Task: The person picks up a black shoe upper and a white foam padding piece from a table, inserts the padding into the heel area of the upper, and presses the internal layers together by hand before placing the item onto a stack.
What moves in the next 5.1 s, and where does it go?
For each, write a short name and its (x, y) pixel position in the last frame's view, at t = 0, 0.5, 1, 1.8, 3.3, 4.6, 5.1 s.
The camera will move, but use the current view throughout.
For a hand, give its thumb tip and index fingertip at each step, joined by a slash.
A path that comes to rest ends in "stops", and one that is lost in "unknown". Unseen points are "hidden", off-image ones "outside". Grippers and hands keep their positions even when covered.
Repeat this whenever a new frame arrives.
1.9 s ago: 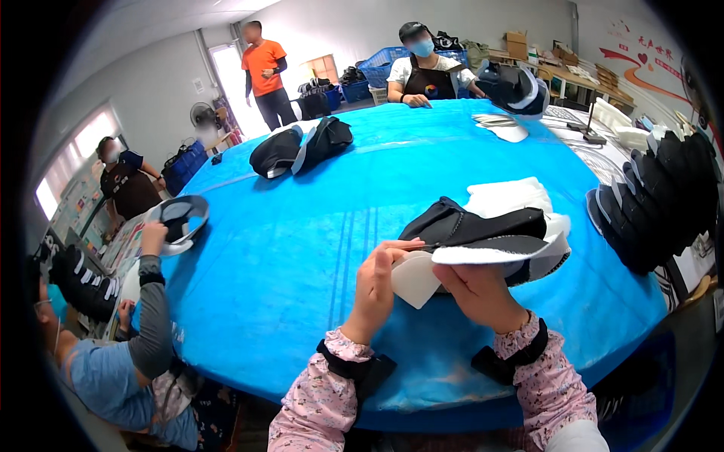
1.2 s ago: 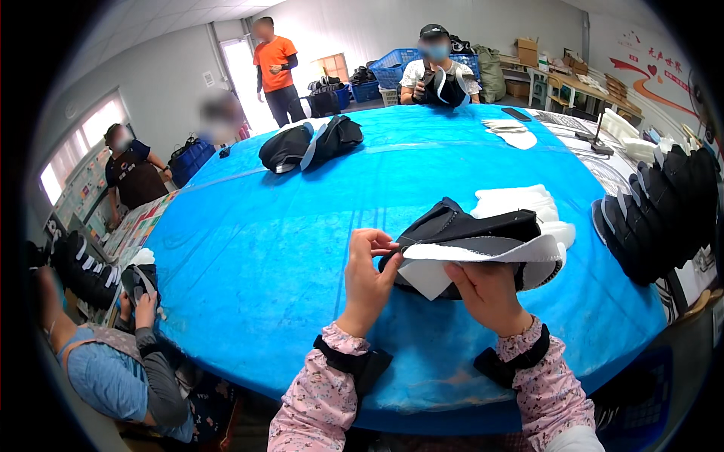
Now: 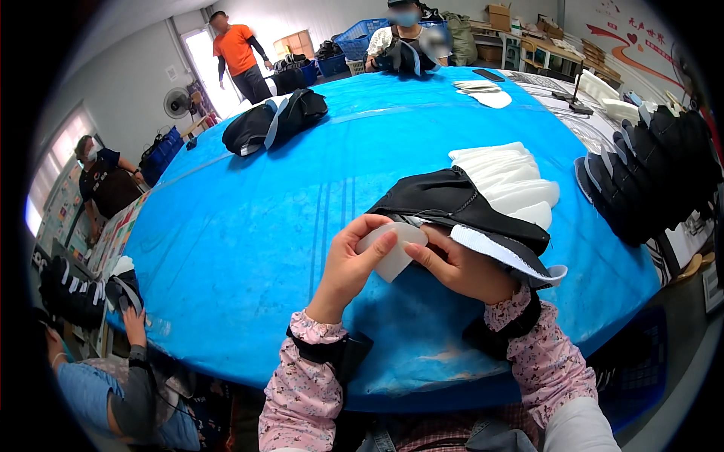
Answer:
black shoe upper: (462, 220) (461, 221) (461, 221) (469, 238) (496, 261) (507, 266) (487, 278)
white foam padding piece: (393, 249) (393, 250) (393, 248) (425, 298) hidden hidden hidden
right hand: (410, 252)/(414, 243) (415, 246)/(411, 245) (414, 245)/(408, 243) (449, 293)/(445, 274) (454, 314)/(468, 320) (447, 327)/(441, 308) (444, 319)/(443, 300)

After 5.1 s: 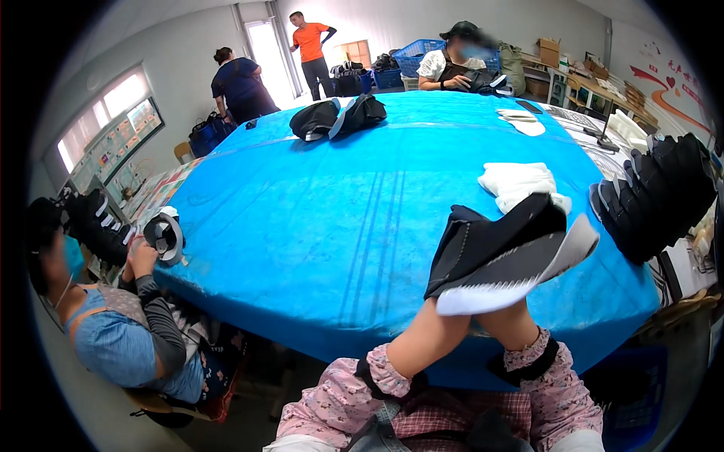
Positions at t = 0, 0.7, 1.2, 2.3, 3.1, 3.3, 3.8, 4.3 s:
black shoe upper: (503, 254) (504, 246) (512, 280) (471, 224) (516, 248) stops
left hand: (469, 305)/(484, 283) (446, 298)/(460, 274) (457, 311)/(454, 283) (455, 280)/(472, 255) (468, 279)/(480, 261) (461, 277)/(478, 264) (450, 282)/(466, 267) (437, 277)/(452, 263)
right hand: (465, 285)/(467, 268) (475, 283)/(480, 286) (502, 290)/(509, 291) (487, 281)/(492, 272) (520, 279)/(510, 262) (507, 250)/(497, 234) (499, 240)/(492, 230) (496, 266)/(491, 260)

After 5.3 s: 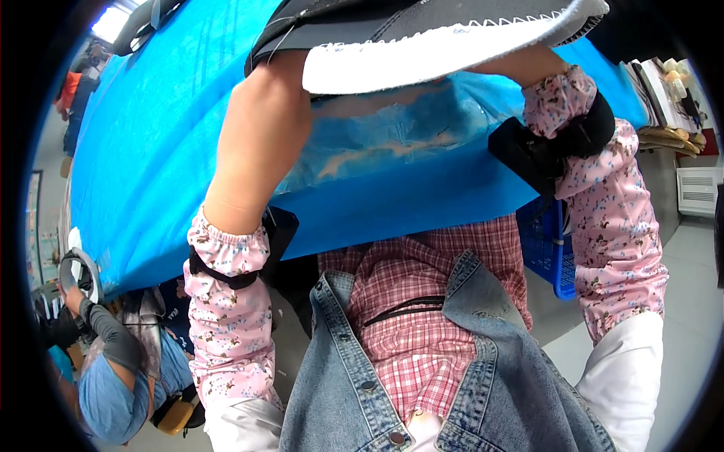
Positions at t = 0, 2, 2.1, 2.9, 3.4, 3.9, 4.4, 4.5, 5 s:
black shoe upper: (419, 28) (418, 26) (406, 26) outside (203, 73) (203, 85) (220, 83) (216, 81) (209, 80)
white foam padding piece: hidden hidden hidden (338, 56) (312, 70) (287, 87) (298, 97) (297, 100) (298, 81)
left hand: (294, 87)/(308, 49) (293, 88)/(307, 49) (288, 90)/(302, 51) (284, 68)/(285, 32) (293, 67)/(283, 32) (249, 86)/(240, 96) (274, 96)/(268, 88) (273, 95)/(265, 74) (275, 110)/(264, 86)
right hand: (420, 48)/(408, 37) (412, 57)/(403, 44) (405, 62)/(395, 47) (372, 63)/(390, 35) (346, 74)/(318, 7) (339, 71)/(290, 11) (340, 79)/(295, 16) (340, 81)/(295, 18) (337, 65)/(304, 5)

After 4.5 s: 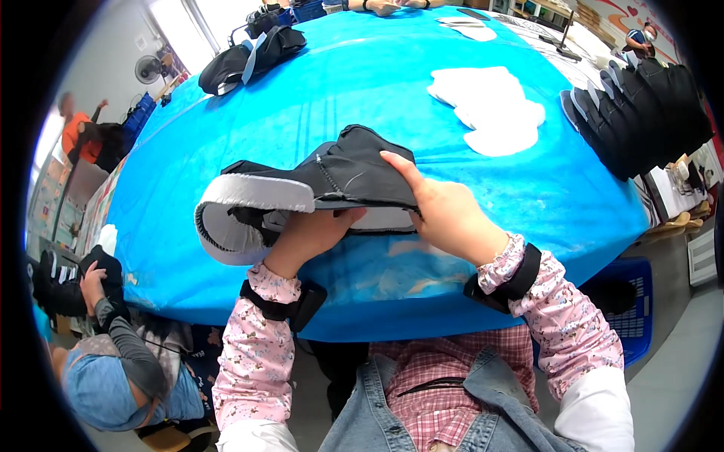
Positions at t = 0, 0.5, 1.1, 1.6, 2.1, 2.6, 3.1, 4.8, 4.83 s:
black shoe upper: (317, 181) (311, 178) (372, 143) (406, 139) (400, 136) (450, 306) (460, 400) (509, 369) (514, 375)
white foam padding piece: (382, 219) (384, 203) (434, 260) (423, 264) (434, 265) hidden hidden hidden hidden
left hand: (362, 208)/(355, 186) (361, 221)/(354, 198) (392, 286)/(401, 280) (405, 285)/(407, 285) (401, 286)/(406, 280) (450, 288)/(414, 283) (292, 367)/(383, 385) outside/(441, 404) outside/(441, 402)
right hand: (417, 211)/(394, 151) (417, 198)/(401, 139) (501, 285)/(513, 240) (448, 287)/(448, 280) (463, 274)/(472, 263) (502, 223)/(478, 257) (550, 308)/(469, 345) (542, 300)/(494, 316) (541, 314)/(501, 318)

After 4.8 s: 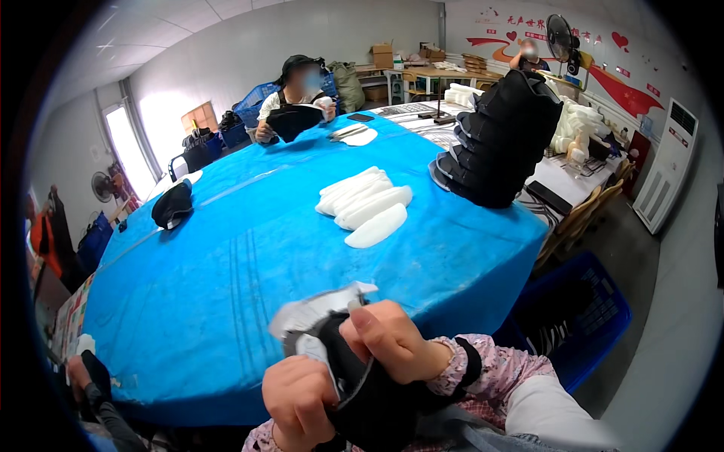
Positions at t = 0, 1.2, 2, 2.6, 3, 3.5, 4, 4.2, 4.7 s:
black shoe upper: (356, 371) (370, 356) (334, 344) (351, 332) (482, 128) (543, 68) (518, 81) (522, 92) (526, 95)
left hand: (314, 399)/(327, 404) (314, 381)/(312, 381) (250, 349)/(251, 316) (320, 311)/(322, 291) (224, 283)/(228, 278) (218, 314)/(220, 307) (217, 313)/(221, 307) (220, 310)/(223, 305) (221, 308)/(225, 304)
right hand: (359, 328)/(343, 340) (401, 275)/(402, 328) (380, 291)/(367, 262) (393, 395)/(357, 402) (535, 217)/(589, 148) (579, 83)/(593, 97) (517, 85)/(553, 83) (532, 100)/(566, 100) (553, 130)/(580, 129)

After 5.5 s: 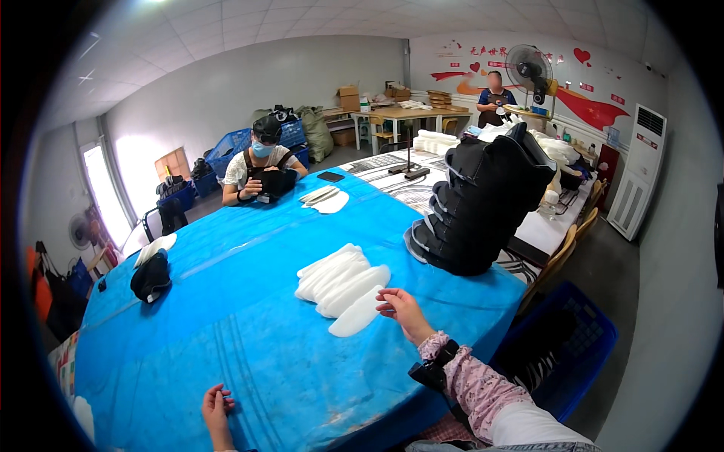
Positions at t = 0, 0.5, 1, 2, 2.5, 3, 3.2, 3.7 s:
left hand: (215, 391)/(220, 386) (220, 394)/(224, 389) (221, 393)/(225, 389) (222, 387)/(226, 382) (248, 351)/(247, 343) (254, 354)/(257, 348) (254, 354)/(259, 349) unknown
right hand: (386, 294)/(379, 293) (378, 318)/(373, 313) (369, 324)/(364, 315) (374, 309)/(369, 303) (369, 306)/(375, 287) (366, 316)/(379, 289) (377, 301)/(383, 289) (385, 294)/(388, 295)

